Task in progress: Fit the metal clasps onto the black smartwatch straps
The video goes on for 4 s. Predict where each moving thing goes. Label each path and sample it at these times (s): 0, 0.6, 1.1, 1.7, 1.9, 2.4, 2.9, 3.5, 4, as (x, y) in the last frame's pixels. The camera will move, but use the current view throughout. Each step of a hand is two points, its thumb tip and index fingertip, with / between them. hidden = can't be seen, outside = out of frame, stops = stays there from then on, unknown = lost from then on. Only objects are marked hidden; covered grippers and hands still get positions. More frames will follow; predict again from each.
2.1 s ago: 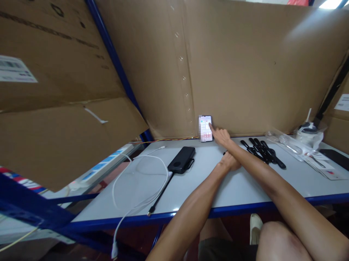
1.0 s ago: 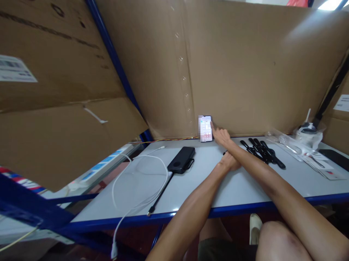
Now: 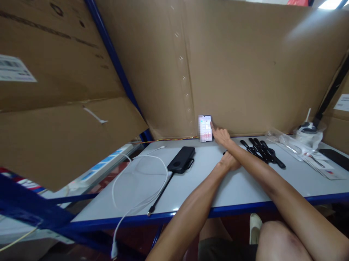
left hand: (243, 158)/(244, 158) (243, 157)/(244, 157) (237, 157)/(240, 155) (222, 145)/(225, 145) (223, 147)/(225, 148) (231, 155)/(228, 154) (224, 153)/(226, 154) (227, 153)/(229, 153) (224, 155)/(226, 157)
right hand: (218, 135)/(210, 121) (217, 135)/(211, 121) (229, 129)/(227, 119) (255, 157)/(250, 155) (252, 155)/(248, 154) (247, 154)/(248, 154) stops

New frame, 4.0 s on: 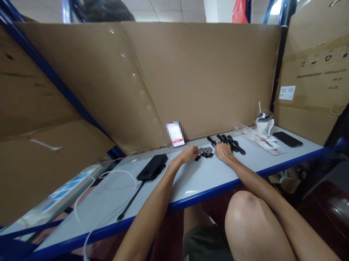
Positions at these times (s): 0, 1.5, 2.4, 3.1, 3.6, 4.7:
black smartwatch with strap: (213, 144) (205, 138) (204, 138) (203, 140) (203, 140) (213, 136)
left hand: (196, 155)/(198, 156) (203, 142)/(201, 144) (202, 140)/(203, 142) (205, 142)/(202, 147) (205, 143)/(203, 147) (198, 149)/(199, 147)
right hand: (217, 148)/(218, 148) (207, 139)/(208, 147) (206, 140)/(207, 147) (208, 140)/(209, 148) (208, 141)/(209, 149) (216, 139)/(213, 146)

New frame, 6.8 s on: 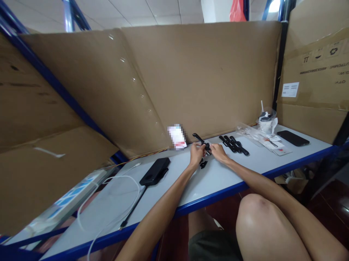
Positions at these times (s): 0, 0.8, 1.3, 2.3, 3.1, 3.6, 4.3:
black smartwatch with strap: (206, 145) (204, 145) (214, 139) (208, 143) (206, 147) stops
small metal clasp piece: (207, 147) (206, 147) (192, 143) (202, 144) (206, 147) (206, 147) hidden
left hand: (205, 143)/(201, 145) (205, 143)/(204, 149) (192, 144)/(194, 145) (205, 144)/(205, 146) (206, 146)/(205, 147) stops
right hand: (210, 145)/(209, 152) (209, 145)/(208, 153) (218, 140)/(215, 146) (214, 143)/(213, 148) (210, 146)/(210, 150) stops

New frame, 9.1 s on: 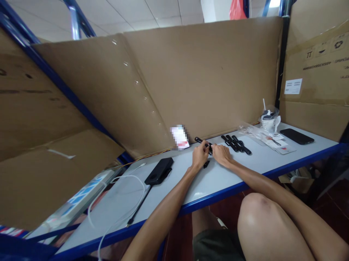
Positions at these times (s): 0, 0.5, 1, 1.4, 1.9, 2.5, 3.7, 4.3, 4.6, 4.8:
left hand: (208, 147)/(210, 145) (208, 144)/(209, 148) (210, 146)/(211, 149) (209, 147)/(209, 145) (209, 144)/(208, 149) (207, 149)/(211, 147) (206, 148)/(210, 147) (200, 144)/(202, 143) (209, 144)/(208, 147) (209, 144)/(207, 148)

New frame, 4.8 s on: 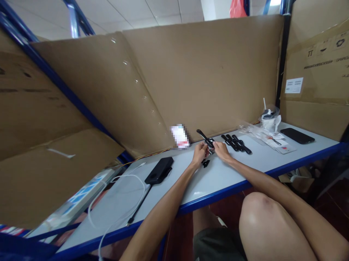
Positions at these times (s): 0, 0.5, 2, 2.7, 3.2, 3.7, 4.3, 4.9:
black smartwatch with strap: (209, 142) (209, 143) (214, 136) (243, 136) hidden hidden hidden hidden
small metal clasp piece: (210, 142) (210, 143) (215, 136) hidden hidden hidden hidden hidden
left hand: (210, 143)/(207, 148) (206, 142)/(206, 146) (203, 144)/(203, 139) (201, 145)/(203, 143) (202, 145)/(205, 144) (200, 148)/(204, 146) (209, 148)/(208, 144) (215, 151)/(213, 148)
right hand: (214, 142)/(211, 149) (214, 142)/(212, 148) (219, 138)/(219, 142) (249, 138)/(248, 138) (239, 136)/(240, 137) unknown

